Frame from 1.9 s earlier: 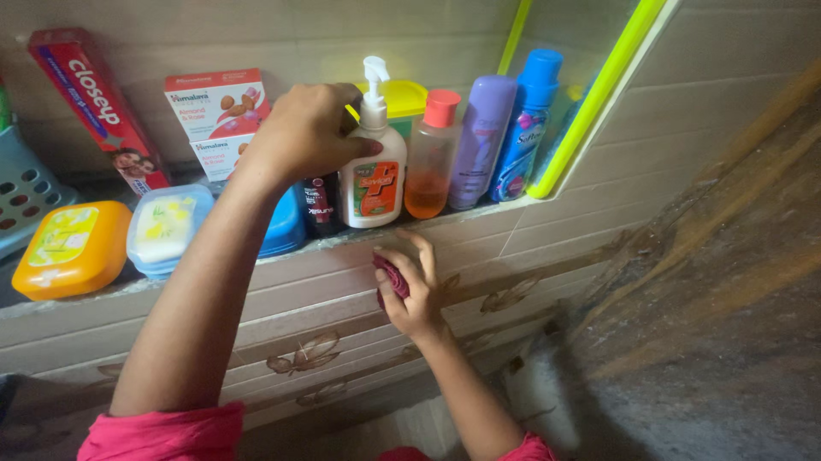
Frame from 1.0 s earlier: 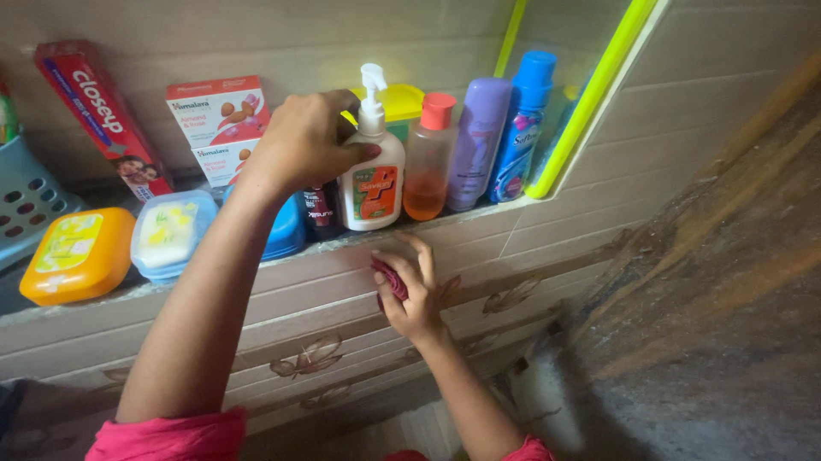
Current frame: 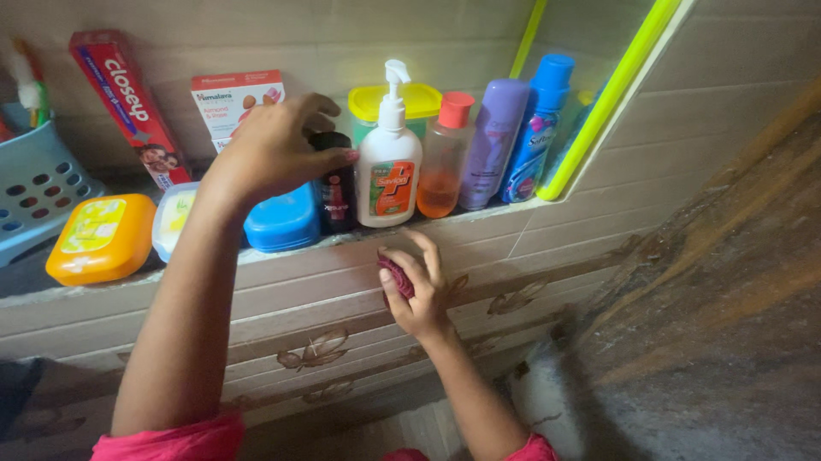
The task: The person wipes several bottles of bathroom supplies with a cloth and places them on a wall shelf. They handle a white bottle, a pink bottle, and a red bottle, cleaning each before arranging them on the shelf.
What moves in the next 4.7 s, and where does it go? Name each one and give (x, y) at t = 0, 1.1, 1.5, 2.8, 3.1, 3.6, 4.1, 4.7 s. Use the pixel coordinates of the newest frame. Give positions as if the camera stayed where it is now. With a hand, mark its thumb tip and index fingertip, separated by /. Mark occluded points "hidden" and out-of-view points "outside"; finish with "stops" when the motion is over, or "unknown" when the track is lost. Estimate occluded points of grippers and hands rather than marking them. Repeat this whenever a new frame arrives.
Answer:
maroon cloth: (395, 277) (356, 284) (300, 317) outside outside outside outside (24, 384)
left hand: (349, 157)/(327, 112) (324, 199)/(280, 135) (240, 329)/(207, 295) outside outside outside outside outside
right hand: (381, 268)/(385, 248) (343, 281)/(343, 259) (290, 311)/(286, 289) outside outside outside outside outside

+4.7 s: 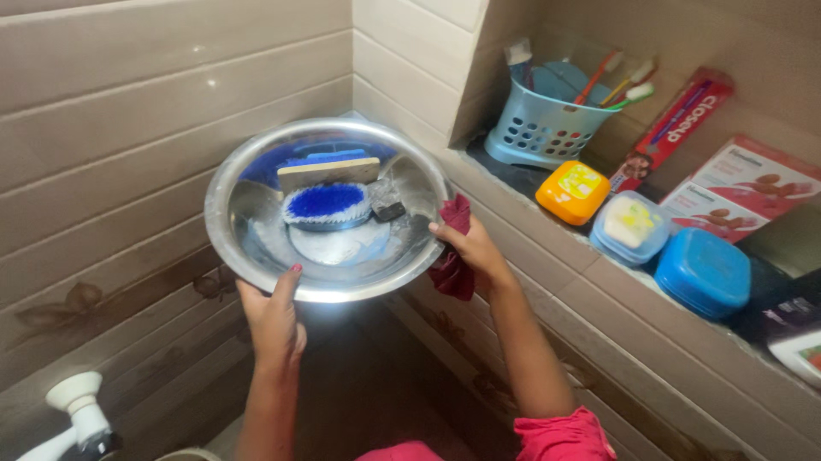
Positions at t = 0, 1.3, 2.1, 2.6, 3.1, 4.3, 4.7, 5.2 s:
maroon cloth: (453, 250) (446, 276) (330, 349) (181, 372) outside outside hidden hidden
steel basin holding scrub brushes: (330, 209) (350, 205) (335, 204) (335, 204) hidden hidden hidden hidden
left hand: (297, 270)/(258, 245) (313, 272)/(278, 242) (259, 352)/(185, 331) outside outside unknown
right hand: (437, 227)/(440, 213) (440, 235)/(433, 228) (305, 361)/(314, 310) (176, 382)/(165, 347) outside unknown

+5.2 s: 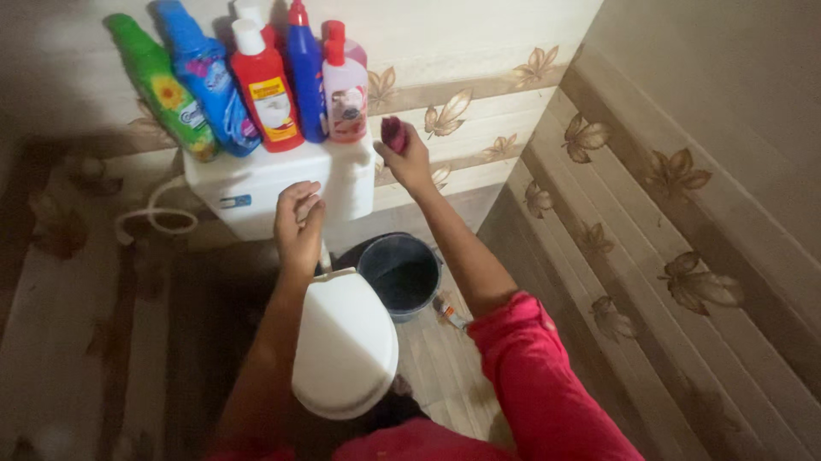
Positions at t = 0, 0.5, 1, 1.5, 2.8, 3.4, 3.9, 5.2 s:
maroon cloth: (393, 133) (364, 112) (362, 120) (392, 168) (519, 231) (571, 245) (612, 257) (693, 363)
pale pink bottle with red cap: (344, 95) (344, 95) (333, 119) (352, 166) (492, 226) (573, 272) (609, 289) (706, 303)
left hand: (320, 207)/(309, 189) (316, 208)/(307, 193) (320, 204)/(312, 190) (353, 219)/(335, 190) (476, 291)/(462, 241) (547, 329)/(537, 275) (568, 342)/(567, 292) (631, 356)/(639, 325)
right hand: (376, 143)/(390, 124) (352, 127)/(367, 86) (343, 131)/(357, 104) (369, 162)/(373, 147) (474, 261)/(482, 220) (559, 266)/(583, 222) (592, 271)/(637, 231) (666, 378)/(722, 350)

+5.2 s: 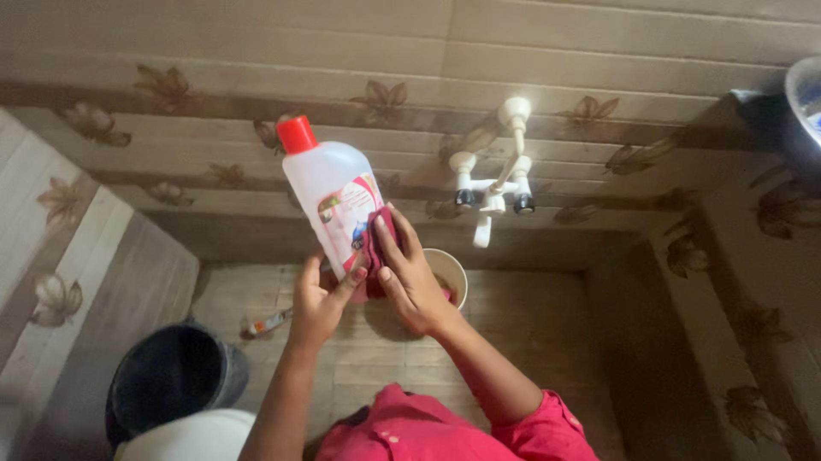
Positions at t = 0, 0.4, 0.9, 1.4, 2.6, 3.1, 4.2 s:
maroon cloth: (378, 243) (416, 244) (483, 243) (508, 259) (657, 256) (812, 317) outside
pale pink bottle with red cap: (337, 205) (377, 208) (452, 192) (503, 195) (608, 245) (718, 321) outside
left hand: (360, 270)/(345, 241) (392, 266)/(383, 235) (456, 244)/(436, 207) (482, 236)/(509, 220) (568, 265)/(583, 249) (680, 339)/(697, 321) outside
right hand: (380, 269)/(378, 218) (419, 254)/(429, 205) (476, 259)/(497, 212) (506, 276)/(522, 225) (612, 266)/(644, 230) outside outside

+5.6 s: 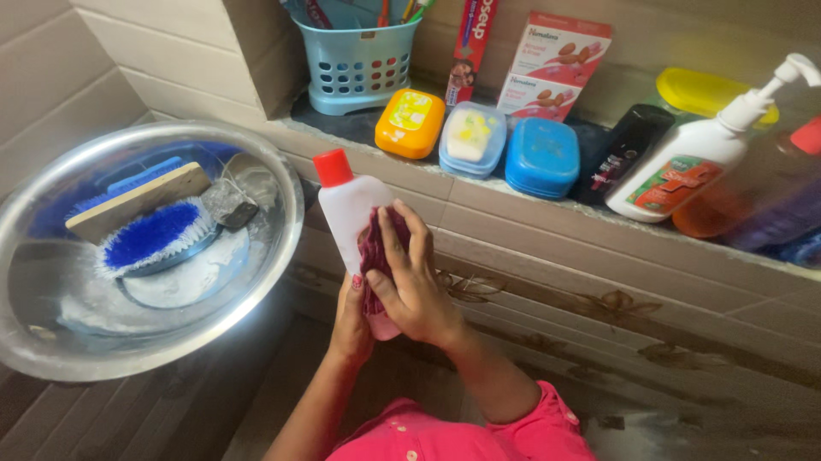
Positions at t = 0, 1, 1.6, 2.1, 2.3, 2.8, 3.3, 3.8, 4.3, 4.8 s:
maroon cloth: (380, 250) (429, 285) (755, 131) hidden hidden hidden outside outside outside hidden
pale pink bottle with red cap: (363, 243) (392, 198) outside hidden hidden hidden hidden hidden hidden hidden
left hand: (354, 274)/(371, 238) (382, 242)/(381, 205) outside unknown
right hand: (369, 274)/(386, 211) (441, 257)/(436, 228) (687, 132)/outside unknown

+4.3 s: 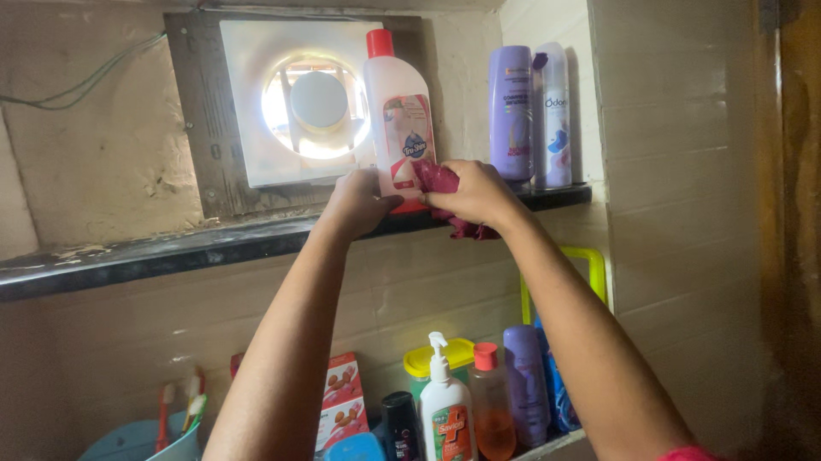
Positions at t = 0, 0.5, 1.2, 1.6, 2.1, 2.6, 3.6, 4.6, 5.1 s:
maroon cloth: (445, 192) (442, 192) (464, 198) (464, 198) (467, 192) (470, 201) (384, 303) outside hidden
pale pink bottle with red cap: (400, 124) (410, 125) (436, 117) (433, 114) (435, 106) (437, 111) (437, 111) hidden hidden
left hand: (399, 202)/(387, 191) (409, 201)/(398, 192) (437, 190)/(417, 180) (437, 187)/(410, 180) (430, 180)/(407, 172) (428, 185)/(405, 174) (373, 327)/(345, 276) outside unknown
right hand: (425, 201)/(437, 185) (428, 200)/(448, 194) (451, 200)/(476, 203) (450, 196)/(473, 188) (455, 195)/(472, 187) (458, 202)/(474, 181) (374, 316)/(389, 264) outside unknown

